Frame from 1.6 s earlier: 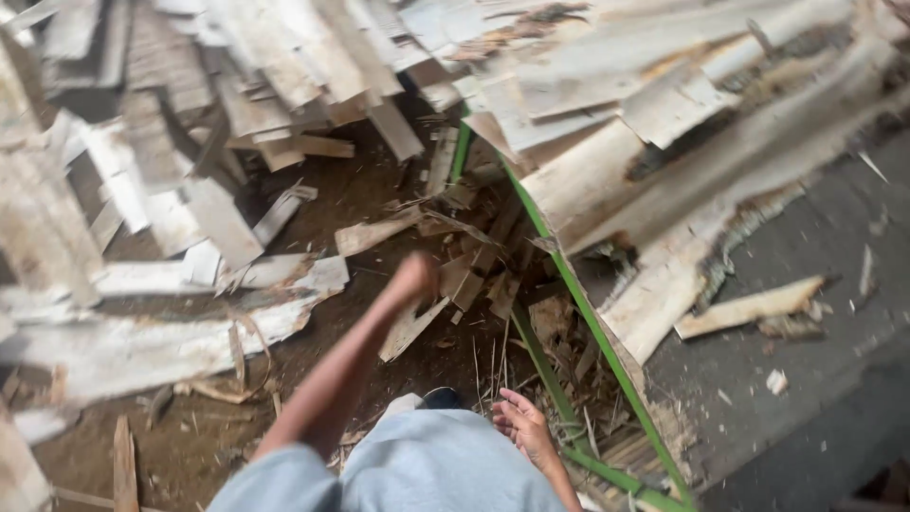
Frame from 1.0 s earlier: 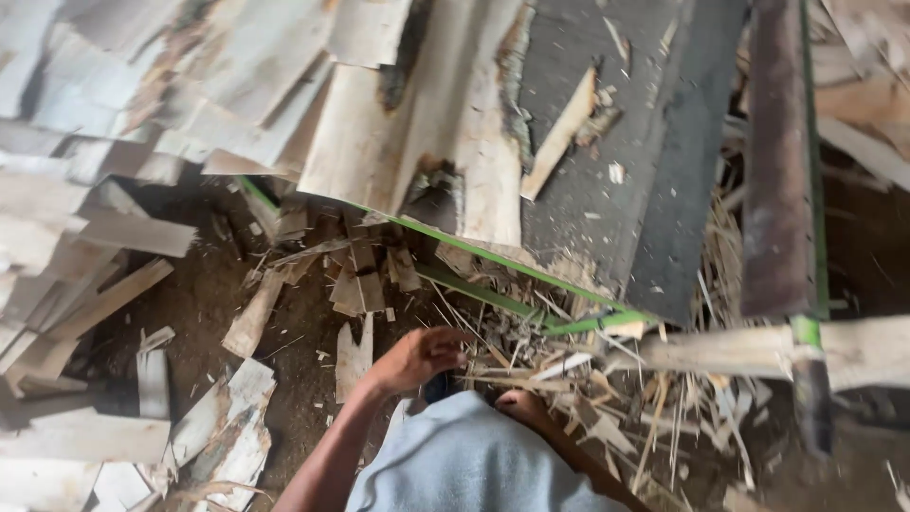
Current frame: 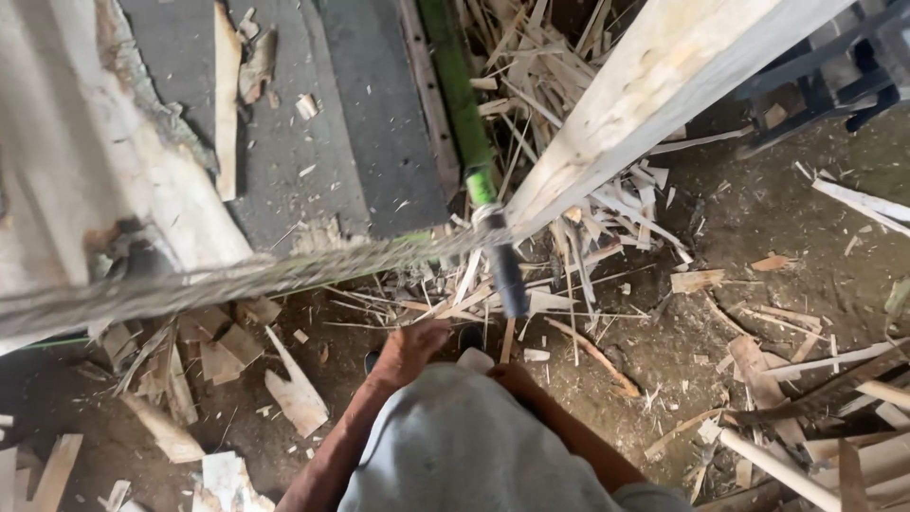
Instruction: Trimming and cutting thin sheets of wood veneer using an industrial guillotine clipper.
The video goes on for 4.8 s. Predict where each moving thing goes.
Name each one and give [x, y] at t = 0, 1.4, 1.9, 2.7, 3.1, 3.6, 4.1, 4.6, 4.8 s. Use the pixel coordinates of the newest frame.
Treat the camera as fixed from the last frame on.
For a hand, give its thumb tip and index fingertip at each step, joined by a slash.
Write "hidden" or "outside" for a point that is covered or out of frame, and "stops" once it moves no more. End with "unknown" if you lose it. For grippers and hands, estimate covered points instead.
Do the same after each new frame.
green guillotine blade arm with handle: [446, 85] [446, 85] [446, 85] [446, 85] [446, 85] [446, 85] [448, 46] [436, 67] [433, 72]
small orange-tan veneer piece: hidden hidden hidden outside [325, 40] [391, 84] [419, 92] stops
left hand: [445, 340]/[448, 325] [440, 170]/[417, 150] [443, 176]/[419, 155] [438, 178]/[422, 161] [341, 74]/[359, 67] [397, 142]/[379, 131] [435, 157]/[401, 129] [434, 153]/[405, 126] [429, 151]/[405, 125]
right hand: [490, 379]/[488, 375] [461, 166]/[469, 163] [488, 140]/[496, 143] outside [390, 142]/[401, 141] [507, 175]/[506, 148] [504, 261]/[534, 185] [531, 320]/[545, 250] [544, 317]/[557, 246]

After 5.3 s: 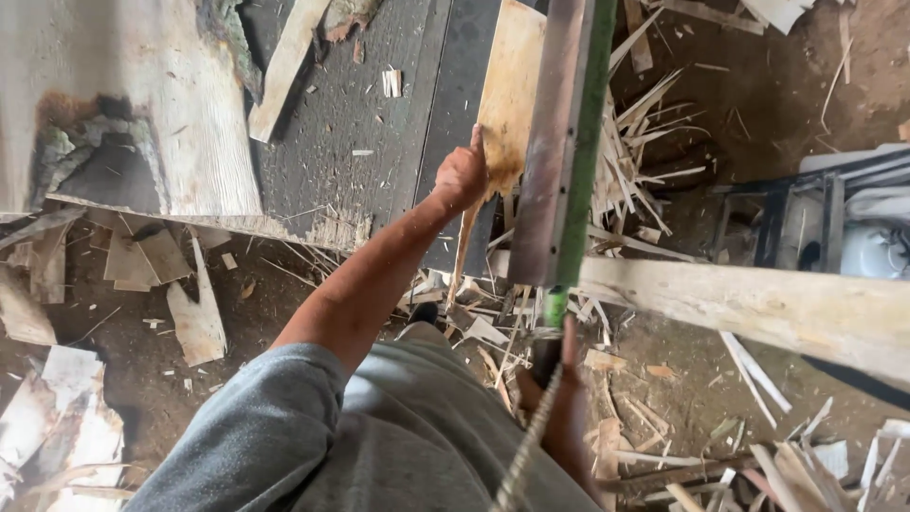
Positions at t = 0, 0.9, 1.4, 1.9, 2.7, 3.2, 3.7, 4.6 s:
green guillotine blade arm with handle: [566, 135] [556, 133] [555, 145] [542, 156] [574, 101] [575, 31] stops
small orange-tan veneer piece: [509, 97] [414, 110] [416, 135] [421, 150] [324, 196] [205, 304] outside hidden
large bark-edged veneer sheet: [114, 71] [114, 71] [114, 71] [114, 71] [114, 71] [114, 71] [114, 71] outside
left hand: [480, 168]/[473, 126] [433, 127]/[421, 121] [446, 161]/[443, 161] [461, 183]/[460, 183] [335, 234]/[328, 226] [209, 345]/[216, 330] outside outside
right hand: [565, 392]/[601, 350] [497, 368]/[547, 324] [499, 370]/[552, 322] [501, 348]/[517, 327] [507, 359]/[535, 330] unknown

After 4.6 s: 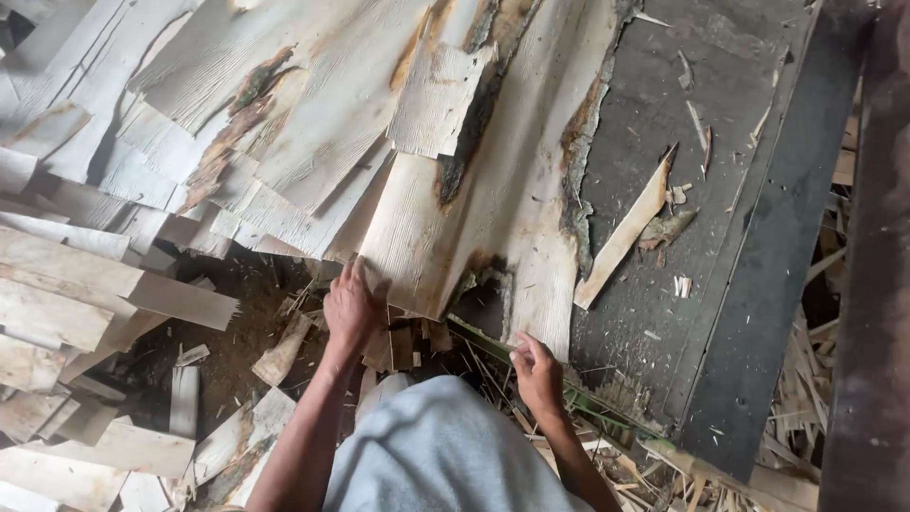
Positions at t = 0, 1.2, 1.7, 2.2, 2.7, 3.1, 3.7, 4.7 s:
small pale rectangular veneer piece: [437, 100] [467, 104] [505, 225] [519, 252] [545, 248] [537, 238] [512, 254] hidden
large bark-edged veneer sheet: [505, 156] [517, 89] [504, 121] [487, 144] [478, 151] [484, 150] [484, 150] [513, 128]
left hand: [389, 280]/[355, 250] [405, 245]/[404, 245] [409, 248]/[406, 244] [409, 243]/[405, 239] [445, 256]/[437, 231] [495, 274]/[504, 273] [464, 268]/[466, 263] [450, 242]/[448, 238]
right hand: [514, 354]/[520, 333] [468, 156]/[483, 150] [531, 275]/[531, 275] [532, 296]/[546, 297] [533, 300]/[550, 299] [525, 305]/[531, 298] [521, 298]/[526, 291] [497, 329]/[532, 296]

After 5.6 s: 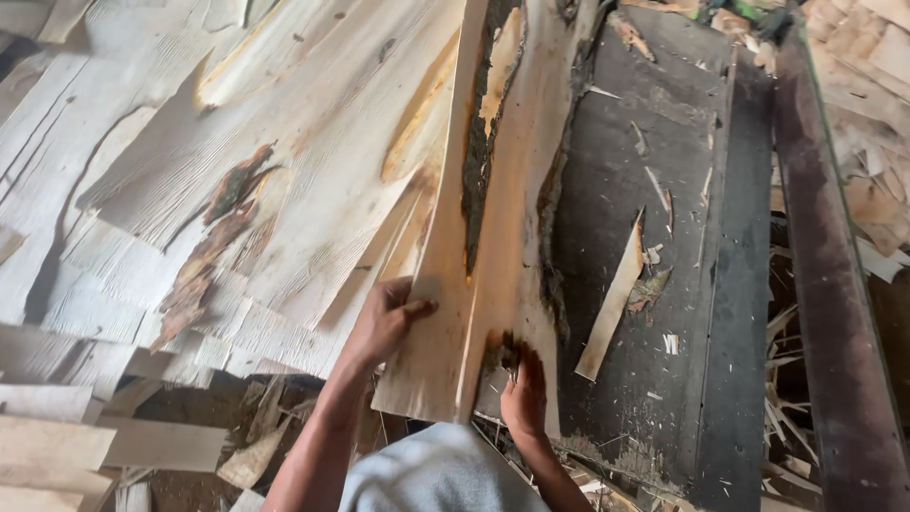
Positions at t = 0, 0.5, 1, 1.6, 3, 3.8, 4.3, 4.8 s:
large bark-edged veneer sheet: [505, 213] [613, 211] [621, 270] [634, 286] [704, 350] [738, 437] [745, 440] [759, 438]
left hand: [434, 302]/[442, 295] [637, 363]/[630, 357] [528, 380]/[514, 327] [495, 427]/[493, 373] [489, 452]/[491, 426] outside/[542, 486] outside outside
right hand: [509, 382]/[526, 348] [499, 387]/[507, 363] [516, 420]/[522, 404] [607, 499]/[597, 488] outside/[720, 498] outside outside unknown

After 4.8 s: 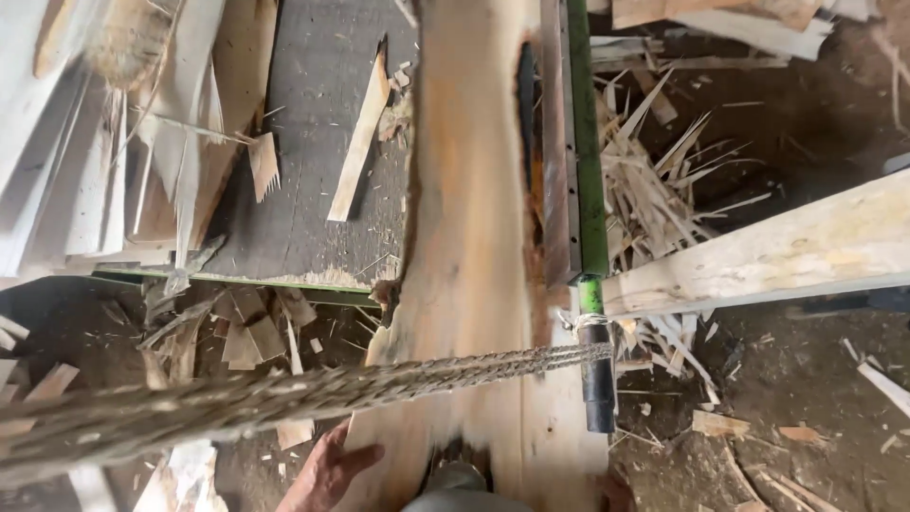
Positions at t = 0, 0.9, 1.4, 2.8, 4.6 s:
green guillotine blade arm with handle: [572, 135] [567, 140] [570, 135] [555, 172] [546, 126]
large bark-edged veneer sheet: [469, 228] [478, 205] [469, 181] [438, 214] [444, 201]
left hand: [367, 438]/[373, 416] [414, 367]/[416, 350] [421, 311]/[425, 290] [387, 334]/[381, 310] [492, 338]/[455, 282]

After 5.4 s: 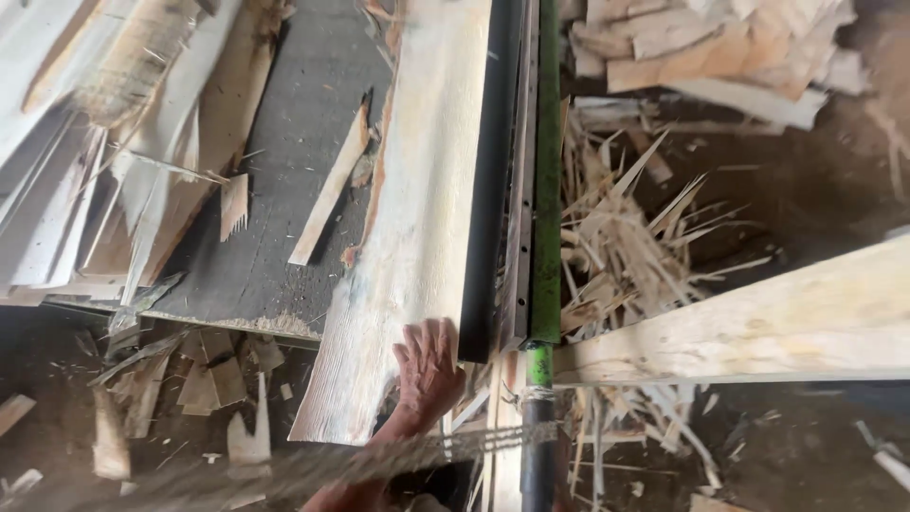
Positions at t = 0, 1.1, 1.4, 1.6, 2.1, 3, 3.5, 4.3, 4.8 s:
green guillotine blade arm with handle: [533, 171] [533, 171] [533, 171] [533, 171] [533, 171] [533, 171] [533, 171] [528, 160] [514, 170]
large bark-edged veneer sheet: [415, 206] [300, 187] [300, 187] [300, 187] [367, 200] [365, 204] [415, 222] [411, 216] [410, 229]
long veneer strip with dark bark patch: [503, 412] [381, 154] [127, 101] outside outside stops
left hand: [458, 368]/[437, 318] [497, 188]/[482, 116] [204, 143]/[157, 100] [209, 207]/[148, 180] [480, 318]/[450, 274] [383, 279]/[391, 255] [411, 332]/[401, 293] [412, 362]/[405, 322] [433, 346]/[425, 305]
right hand: [535, 476]/[525, 480] [466, 322]/[482, 274] [588, 358]/[593, 326] [613, 396]/[616, 376] [459, 427]/[463, 408] [481, 403]/[452, 402] [522, 456]/[518, 437] [510, 462]/[537, 406] [498, 455]/[518, 404]

